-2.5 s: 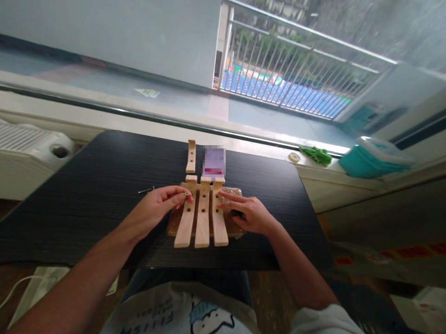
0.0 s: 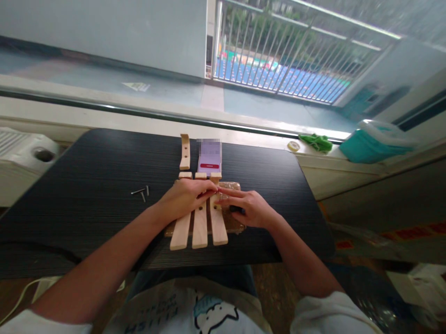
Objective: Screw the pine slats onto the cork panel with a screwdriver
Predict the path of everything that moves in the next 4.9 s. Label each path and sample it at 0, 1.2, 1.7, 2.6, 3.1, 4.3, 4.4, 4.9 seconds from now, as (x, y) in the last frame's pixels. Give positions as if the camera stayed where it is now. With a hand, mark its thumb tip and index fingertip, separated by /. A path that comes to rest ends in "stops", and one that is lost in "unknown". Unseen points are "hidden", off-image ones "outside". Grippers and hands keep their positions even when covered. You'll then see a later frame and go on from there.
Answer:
black-handled screwdriver: hidden hidden hidden hidden hidden (256, 193) (255, 185) (236, 176)
right hand: (235, 211)/(214, 204) (234, 211)/(215, 204) (235, 210)/(215, 204) (235, 210)/(215, 204) (236, 210)/(215, 204) (252, 185)/(247, 187) (255, 174)/(253, 179) (232, 168)/(239, 170)

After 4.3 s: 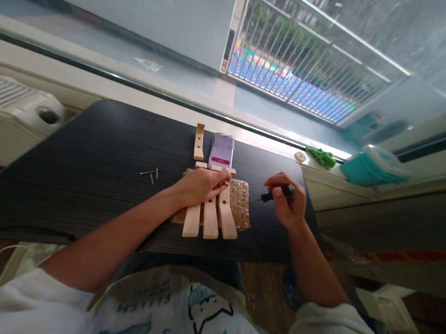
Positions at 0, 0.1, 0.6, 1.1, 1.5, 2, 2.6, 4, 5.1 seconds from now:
black-handled screwdriver: (273, 195) (274, 187) (254, 175) (246, 175) (239, 176) stops
right hand: (271, 186)/(263, 188) (278, 176)/(271, 180) (253, 167)/(256, 169) (243, 168)/(249, 170) (239, 177)/(238, 164) (244, 173)/(241, 163) (243, 172)/(241, 164) (241, 172)/(238, 164) (240, 174)/(236, 166)

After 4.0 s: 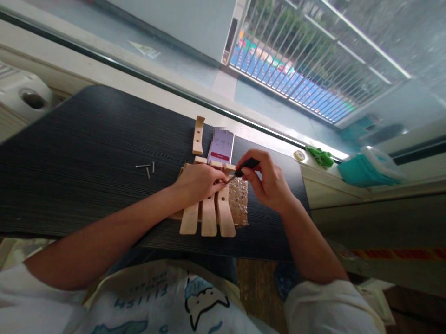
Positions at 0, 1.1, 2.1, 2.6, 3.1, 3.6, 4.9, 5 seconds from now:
right hand: (243, 169)/(240, 161) (242, 171)/(238, 163) (241, 169)/(239, 162) (249, 171)/(237, 153) (243, 172)/(237, 159) (248, 168)/(240, 148) (239, 168)/(236, 149) (238, 169)/(236, 150)

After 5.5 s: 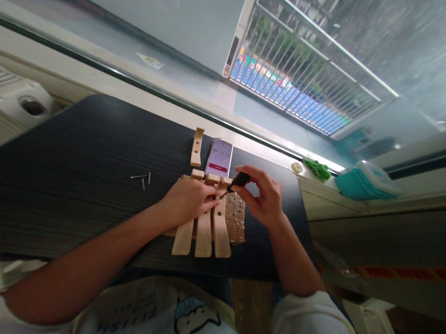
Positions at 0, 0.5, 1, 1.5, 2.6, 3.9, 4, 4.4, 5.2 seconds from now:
right hand: (232, 188)/(235, 170) (234, 186)/(239, 167) (247, 189)/(240, 174) (247, 188)/(243, 174) (242, 186)/(243, 172) (243, 190)/(245, 177) (249, 190)/(247, 178) (248, 191)/(249, 180) (243, 188)/(250, 176)

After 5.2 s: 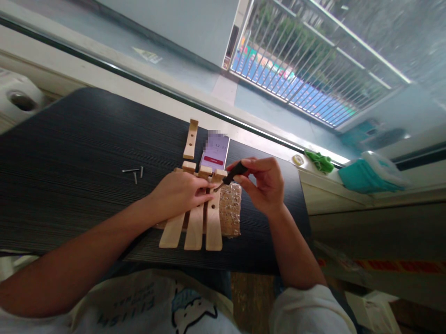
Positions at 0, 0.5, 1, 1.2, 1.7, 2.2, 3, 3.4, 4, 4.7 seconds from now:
right hand: (235, 179)/(241, 165) (232, 178)/(241, 164) (230, 179)/(243, 168) (229, 179)/(242, 168) (238, 183)/(242, 168) (243, 183)/(235, 167) (236, 183)/(233, 168) (235, 182)/(233, 166) (230, 180)/(231, 165) (230, 179)/(234, 163)

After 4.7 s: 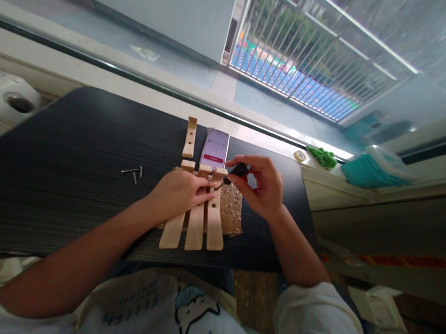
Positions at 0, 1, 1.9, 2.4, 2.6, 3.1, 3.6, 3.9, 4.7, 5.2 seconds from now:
right hand: (230, 178)/(234, 161) (235, 178)/(227, 159) (232, 180)/(228, 164) (229, 180)/(229, 164) (229, 181)/(231, 164) (225, 182)/(233, 165) (244, 180)/(241, 167) (244, 180)/(236, 163) (240, 183)/(234, 167) (232, 182)/(235, 167)

